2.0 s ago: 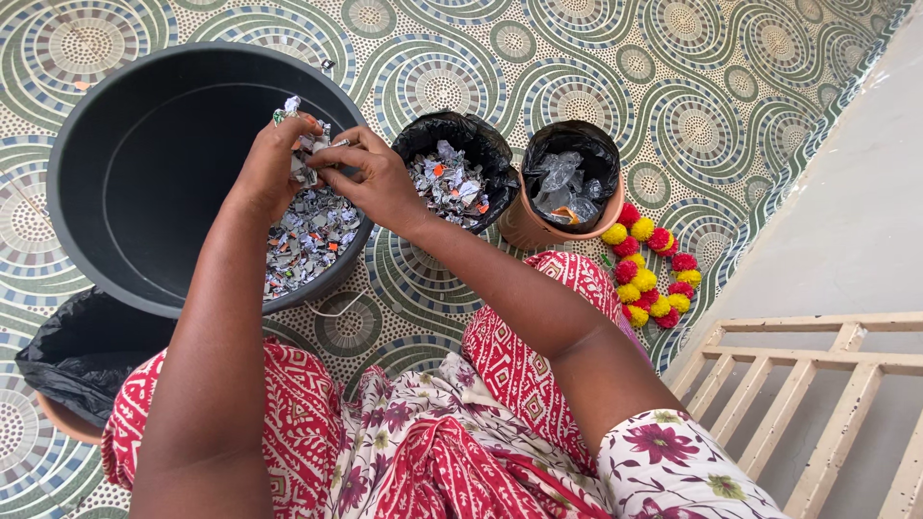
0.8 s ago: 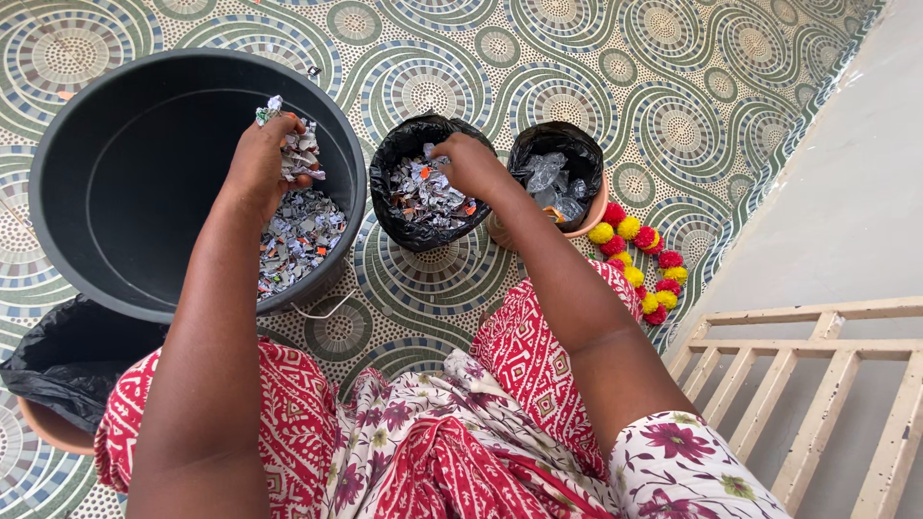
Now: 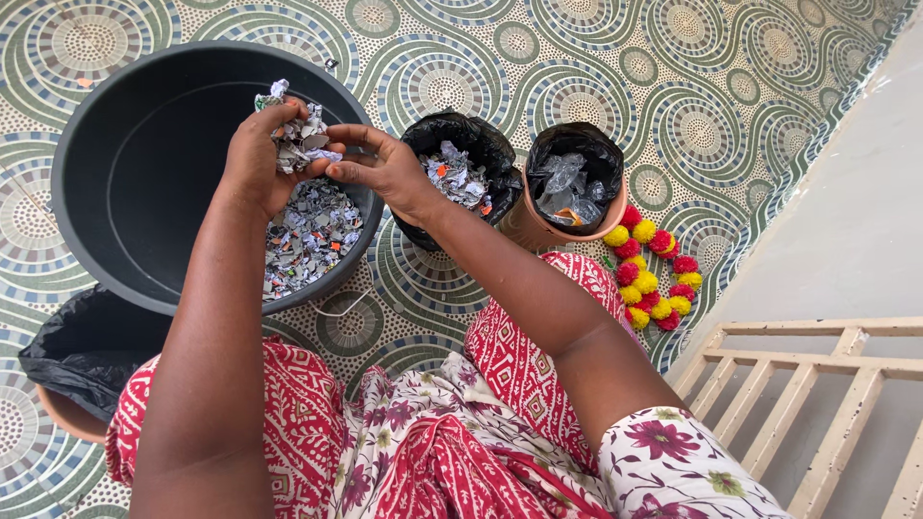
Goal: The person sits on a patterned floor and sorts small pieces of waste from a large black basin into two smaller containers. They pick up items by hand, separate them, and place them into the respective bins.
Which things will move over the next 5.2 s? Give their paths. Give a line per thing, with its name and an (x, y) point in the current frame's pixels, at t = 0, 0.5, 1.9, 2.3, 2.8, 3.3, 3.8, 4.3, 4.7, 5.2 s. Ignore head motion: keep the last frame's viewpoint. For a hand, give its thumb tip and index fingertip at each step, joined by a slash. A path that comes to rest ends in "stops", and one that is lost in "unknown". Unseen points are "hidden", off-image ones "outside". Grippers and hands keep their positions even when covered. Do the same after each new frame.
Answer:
handful of paper scraps: (298, 137) (307, 137) (323, 146) (284, 118) (286, 125) (322, 149) (317, 144) (293, 134) (299, 137) (307, 141)
green and white paper scrap: hidden hidden hidden hidden hidden hidden (333, 145) (376, 131) (459, 141) hidden
left hand: (286, 105)/(301, 112) (302, 111)/(313, 118) (326, 118)/(329, 132) (282, 91)/(286, 105) (274, 93)/(284, 114) (315, 135)/(331, 111) (320, 132)/(328, 123) (290, 119)/(296, 105) (302, 125)/(304, 114) (299, 132)/(310, 111)
right hand: (337, 172)/(332, 133) (349, 145)/(334, 140) (340, 165)/(333, 151) (368, 151)/(366, 141) (457, 153)/(453, 139) (335, 179)/(341, 115) (334, 162)/(335, 140) (384, 139)/(387, 123) (455, 147)/(461, 132) (433, 138)/(436, 127)

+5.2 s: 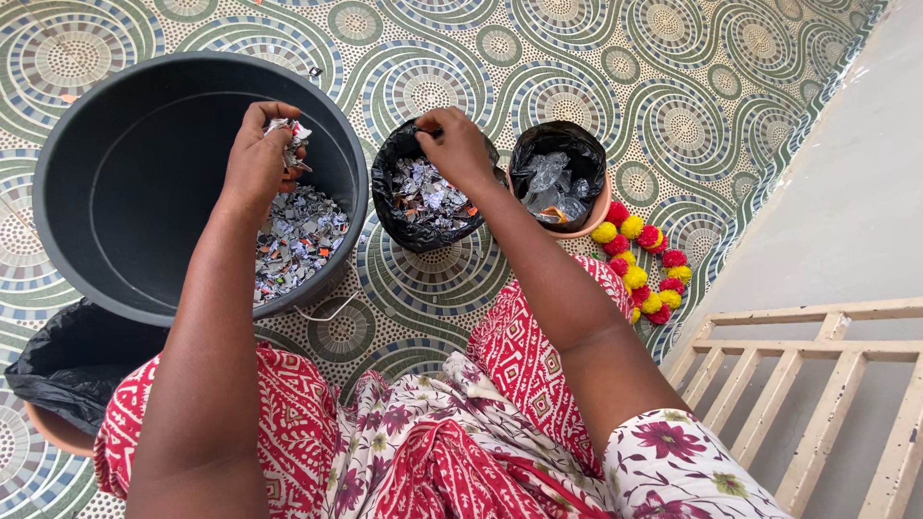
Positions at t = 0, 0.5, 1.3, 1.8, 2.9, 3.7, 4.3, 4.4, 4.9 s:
handful of paper scraps: (293, 144) (312, 155) (308, 167) (299, 157) (307, 175) (311, 169) (305, 160) (305, 159) (314, 158)
orange and white paper scrap: hidden (326, 149) (341, 143) (423, 145) hidden hidden hidden hidden hidden
left hand: (285, 135)/(295, 114) (311, 145)/(326, 120) (310, 147)/(330, 138) (299, 148)/(316, 133) (294, 112)/(331, 146) (303, 118)/(329, 156) (297, 114)/(322, 150) (299, 113)/(323, 148) (286, 103)/(333, 117)
right hand: (421, 137)/(423, 127) (323, 165)/(316, 136) (358, 146)/(350, 144) (433, 135)/(430, 135) (309, 197)/(304, 166) (340, 168)/(334, 155) (456, 152)/(458, 137) (459, 146)/(458, 134) (327, 169)/(324, 128)

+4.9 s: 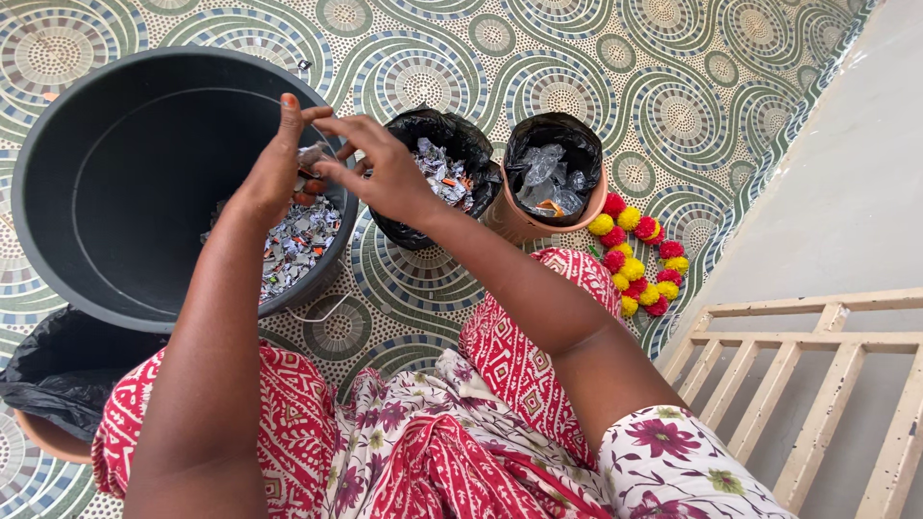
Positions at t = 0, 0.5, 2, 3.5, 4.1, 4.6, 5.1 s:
handful of paper scraps: (310, 159) (312, 166) (280, 162) (317, 161) (317, 163) (309, 181) (306, 181)
gray printed paper scrap: hidden hidden hidden hidden (333, 142) (378, 130) hidden
left hand: (281, 103)/(329, 117) (308, 112)/(331, 144) (244, 91)/(297, 123) (303, 141)/(342, 146) (330, 139)/(337, 138) (330, 154)/(338, 151) (321, 151)/(333, 147)
right hand: (324, 169)/(320, 128) (349, 137)/(342, 126) (312, 189)/(310, 149) (316, 174)/(314, 140) (346, 136)/(339, 129) (394, 120)/(392, 113) (431, 138)/(430, 118)

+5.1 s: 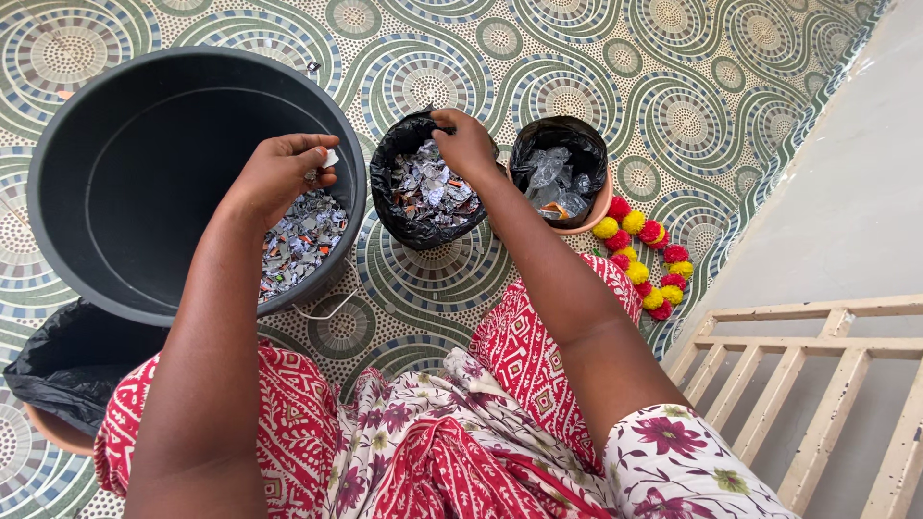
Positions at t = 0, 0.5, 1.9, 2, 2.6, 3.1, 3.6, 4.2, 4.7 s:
handful of paper scraps: (312, 176) (319, 174) (306, 164) (305, 163) (333, 163) (338, 149) (347, 158) (417, 148) hidden
left hand: (327, 146)/(338, 143) (328, 149)/(333, 132) (304, 146)/(294, 106) (303, 151)/(299, 105) (324, 160)/(330, 105) (329, 155)/(343, 119) (345, 152)/(332, 113) (335, 144)/(330, 111) (313, 143)/(312, 117)
right hand: (435, 135)/(435, 114) (338, 168)/(331, 136) (458, 144)/(458, 129) (445, 142)/(445, 128) (338, 172)/(329, 153) (350, 155)/(347, 141) (356, 161)/(343, 140) (413, 153)/(412, 137) (357, 181)/(378, 148)

